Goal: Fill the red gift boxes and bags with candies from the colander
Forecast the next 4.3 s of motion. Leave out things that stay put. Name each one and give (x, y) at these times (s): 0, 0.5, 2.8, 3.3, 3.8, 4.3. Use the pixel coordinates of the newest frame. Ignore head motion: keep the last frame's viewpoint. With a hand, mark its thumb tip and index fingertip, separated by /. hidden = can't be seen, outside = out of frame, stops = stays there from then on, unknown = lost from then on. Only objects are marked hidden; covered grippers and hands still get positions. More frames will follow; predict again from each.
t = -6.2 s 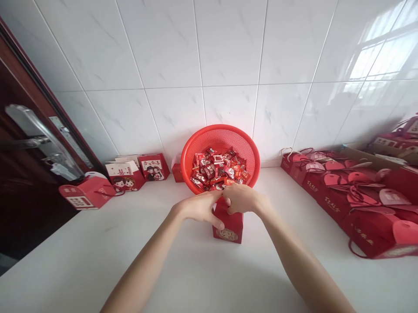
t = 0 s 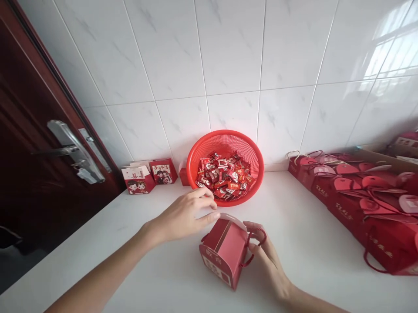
red gift box with rope handles: (225, 250) (226, 256) (225, 226) stops
dark red candy packet with round emblem: hidden hidden (231, 161) (232, 157) (245, 152) (245, 151)
left hand: (220, 216)/(216, 218) (214, 224)/(225, 225) (229, 156)/(228, 161) (229, 156)/(229, 158) (224, 177)/(228, 172) (226, 168)/(222, 161)
right hand: (251, 238)/(244, 226) (231, 297)/(217, 253) unknown

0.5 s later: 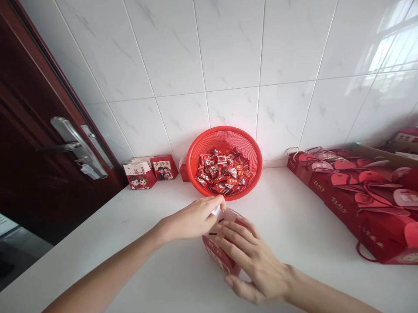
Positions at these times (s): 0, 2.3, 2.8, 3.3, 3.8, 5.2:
red gift box with rope handles: (223, 246) (222, 217) stops
dark red candy packet with round emblem: hidden (230, 157) (230, 153) (243, 148) (244, 147) (243, 151)
left hand: (213, 217)/(223, 218) (228, 152)/(227, 157) (228, 152)/(228, 154) (224, 173)/(227, 168) (225, 164)/(222, 157) (216, 182)/(221, 174)

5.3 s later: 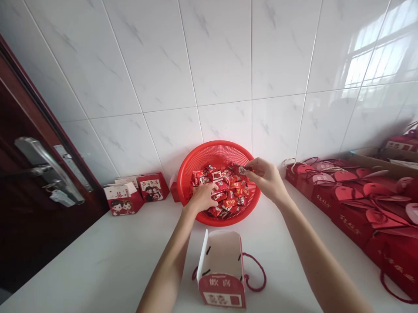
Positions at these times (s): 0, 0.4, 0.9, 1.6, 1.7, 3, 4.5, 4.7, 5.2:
red candy packet with white label: hidden hidden hidden hidden hidden (224, 179) (229, 183) (231, 170) (232, 189)
left hand: (214, 203)/(219, 192) (211, 190)/(219, 188) (225, 201)/(229, 201) unknown
right hand: (243, 171)/(245, 170) (242, 171)/(245, 170) (242, 172)/(243, 170) (243, 173)/(243, 169) (244, 174)/(242, 169) (235, 177)/(234, 171) (235, 183)/(237, 166) (237, 174)/(242, 164) (238, 179)/(242, 169)

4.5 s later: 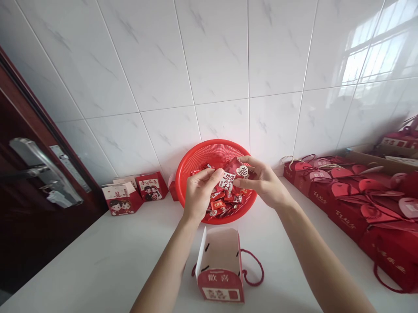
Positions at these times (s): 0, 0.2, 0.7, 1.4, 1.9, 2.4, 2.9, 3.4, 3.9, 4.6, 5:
dark red candy packet with round emblem: (238, 168) (244, 163) (244, 167) (250, 162) (251, 163) (248, 165) (235, 171) (246, 164) stops
red candy packet with white label: (226, 181) (228, 168) (230, 187) (226, 172) (227, 172) (223, 175) (230, 185) (239, 174) stops
left hand: (223, 170)/(222, 179) (233, 176)/(230, 176) (227, 184)/(219, 195) (234, 182)/(227, 167) (235, 180)/(230, 167) (236, 179)/(228, 165) (240, 189)/(233, 178) (218, 184)/(219, 181) (216, 207)/(221, 207) (217, 206)/(218, 212) (221, 209)/(215, 212)
right hand: (232, 181)/(234, 165) (234, 172)/(239, 162) (235, 177)/(239, 167) (238, 169)/(246, 164) (239, 174)/(246, 167) (234, 174)/(241, 168) (230, 175)/(230, 175) (236, 171)/(240, 168) (237, 173)/(239, 169) (239, 171)/(238, 164) (239, 172)/(238, 164)

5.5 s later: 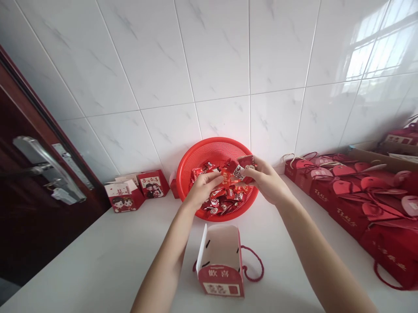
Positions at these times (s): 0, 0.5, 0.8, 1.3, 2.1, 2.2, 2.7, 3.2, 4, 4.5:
dark red candy packet with round emblem: (246, 162) (238, 167) (251, 163) (282, 243) hidden hidden hidden hidden hidden hidden
red candy packet with white label: (238, 173) (258, 242) (258, 242) (284, 248) (242, 196) (248, 191) (278, 179) (280, 176) (289, 174) (301, 170)
orange-red candy packet: (225, 177) (227, 169) (232, 175) (219, 170) (233, 181) (244, 177) (273, 161) (275, 159) (280, 158) (286, 155)
red and cream candy packet: hidden hidden hidden hidden hidden hidden hidden hidden (199, 164) (214, 172)
left hand: (228, 177)/(226, 181) (230, 171)/(230, 170) (230, 174)/(231, 175) (220, 170)/(220, 169) (223, 175)/(226, 176) (218, 176)/(221, 177) (207, 189)/(212, 188) (211, 190)/(213, 185) (191, 167)/(193, 162) (205, 167)/(209, 165)
right hand: (239, 170)/(238, 162) (234, 174)/(239, 173) (245, 169)/(245, 168) (272, 249)/(276, 245) (236, 174)/(241, 175) (243, 169)/(249, 170) (271, 155)/(279, 156) (274, 155)/(281, 155) (281, 152)/(284, 154) (287, 148)/(290, 153)

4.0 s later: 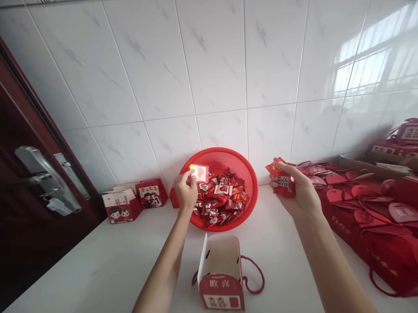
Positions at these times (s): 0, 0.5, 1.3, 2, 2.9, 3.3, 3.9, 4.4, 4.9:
red candy packet with white label: (284, 183) (294, 180) (304, 180) (302, 178) (296, 181) (285, 184) (265, 190) (264, 194) (286, 192)
orange-red candy packet: (276, 168) (281, 165) (286, 163) (285, 163) (279, 165) (269, 169) (244, 177) (244, 182) (265, 175)
red and cream candy packet: (199, 173) (214, 181) hidden hidden hidden hidden hidden hidden hidden
red candy packet with white border: (223, 189) (223, 189) (223, 191) (223, 193) (217, 202) hidden hidden hidden hidden
left hand: (191, 176)/(193, 171) (205, 176)/(209, 173) (219, 178)/(225, 172) (220, 199)/(223, 196) (215, 195)/(220, 194) (209, 190)/(214, 186) (244, 178)/(244, 179) (231, 195)/(230, 191) (223, 267)/(226, 259)
right hand: (277, 163)/(279, 164) (282, 159)/(285, 164) (288, 158)/(292, 164) (286, 158)/(294, 166) (279, 161)/(287, 167) (268, 166)/(275, 169) (245, 177)/(246, 175) (245, 178)/(247, 179) (264, 168)/(266, 168)

